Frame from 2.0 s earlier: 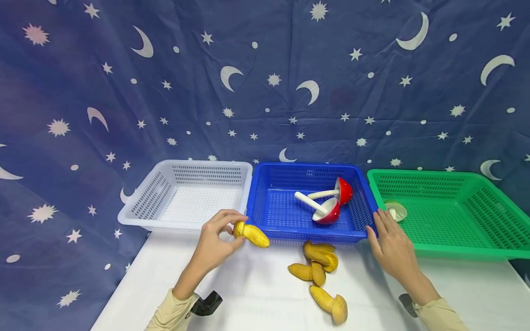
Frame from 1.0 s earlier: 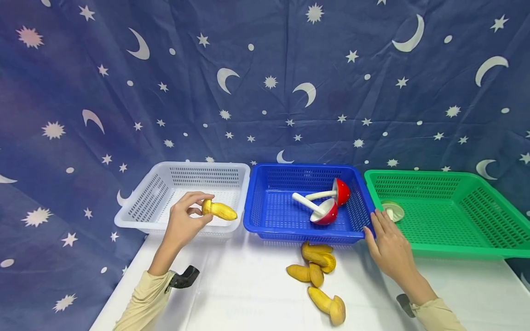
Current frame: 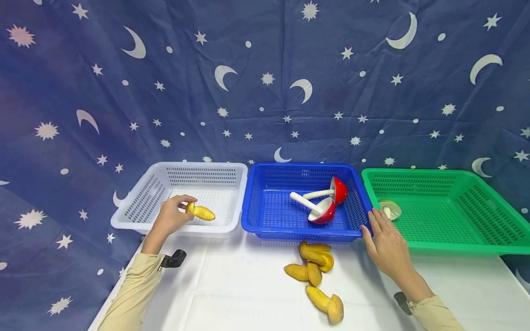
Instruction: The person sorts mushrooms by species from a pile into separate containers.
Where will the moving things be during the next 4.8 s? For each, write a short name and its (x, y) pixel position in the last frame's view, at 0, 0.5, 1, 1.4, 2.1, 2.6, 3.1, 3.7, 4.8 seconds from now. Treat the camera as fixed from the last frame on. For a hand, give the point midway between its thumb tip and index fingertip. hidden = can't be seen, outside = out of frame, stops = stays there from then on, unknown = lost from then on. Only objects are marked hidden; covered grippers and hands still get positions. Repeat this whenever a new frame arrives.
yellow toy mushroom: (304, 273) (304, 273) (304, 273) (304, 273) (304, 273) (304, 273) (304, 273) (303, 274) (292, 268)
left hand: (193, 208) (194, 207) (205, 207) (217, 213) (256, 239) (280, 256) (296, 273) (300, 274) (284, 267)

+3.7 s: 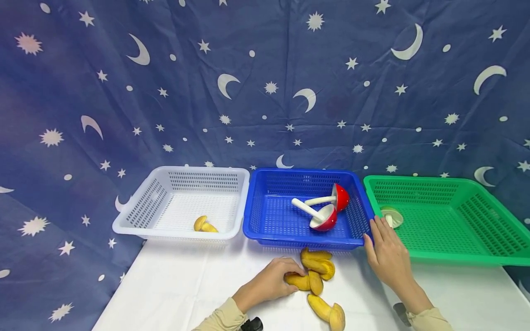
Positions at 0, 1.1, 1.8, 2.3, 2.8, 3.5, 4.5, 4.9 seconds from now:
yellow toy mushroom: (304, 281) (294, 276) (274, 252) (261, 237) (246, 220) (231, 204) (227, 203) (227, 207)
left hand: (301, 282) (286, 275) (267, 255) (254, 241) (239, 226) (226, 210) (224, 209) (224, 214)

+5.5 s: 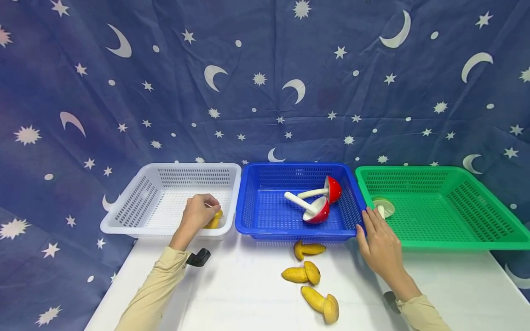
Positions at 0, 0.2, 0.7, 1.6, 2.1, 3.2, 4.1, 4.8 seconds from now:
yellow toy mushroom: (302, 274) (302, 274) (302, 274) (302, 274) (302, 274) (301, 273) (292, 263) (263, 239)
left hand: (218, 207) (223, 206) (238, 217) (262, 241) (279, 258) (296, 274) (283, 266) (254, 244)

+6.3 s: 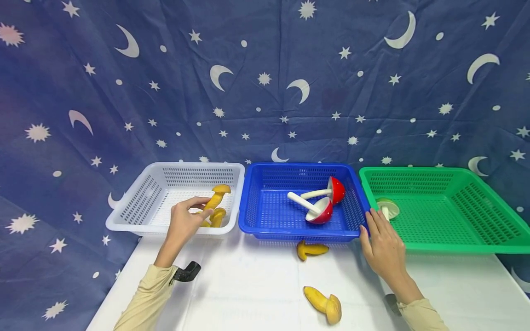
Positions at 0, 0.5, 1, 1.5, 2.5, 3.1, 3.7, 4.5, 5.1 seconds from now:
yellow toy mushroom: (216, 198) (211, 197) (211, 197) (212, 207) (207, 210) stops
left hand: (211, 205) (206, 203) (205, 204) (206, 205) (223, 221) (251, 240) (283, 263) (313, 294) (317, 306)

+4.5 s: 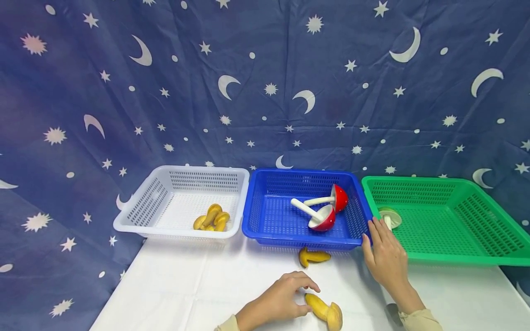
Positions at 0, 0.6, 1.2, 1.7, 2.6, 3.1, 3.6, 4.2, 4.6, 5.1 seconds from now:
yellow toy mushroom: (325, 311) (326, 314) (324, 313) (308, 293) (268, 249) (251, 233) (230, 218) (211, 207) (201, 205) (197, 207)
left hand: (315, 301) (318, 313) (318, 315) (303, 295) (263, 255) (245, 241) (223, 226) (206, 215) (196, 212) (192, 213)

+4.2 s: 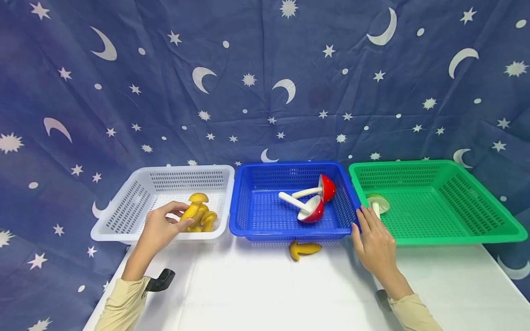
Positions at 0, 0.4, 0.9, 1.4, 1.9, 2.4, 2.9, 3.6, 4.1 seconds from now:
yellow toy mushroom: (194, 208) (183, 207) (179, 209) (177, 219) stops
left hand: (190, 216) (181, 213) (176, 215) (176, 214) (193, 212) (217, 225) (238, 239) (276, 257) (294, 254)

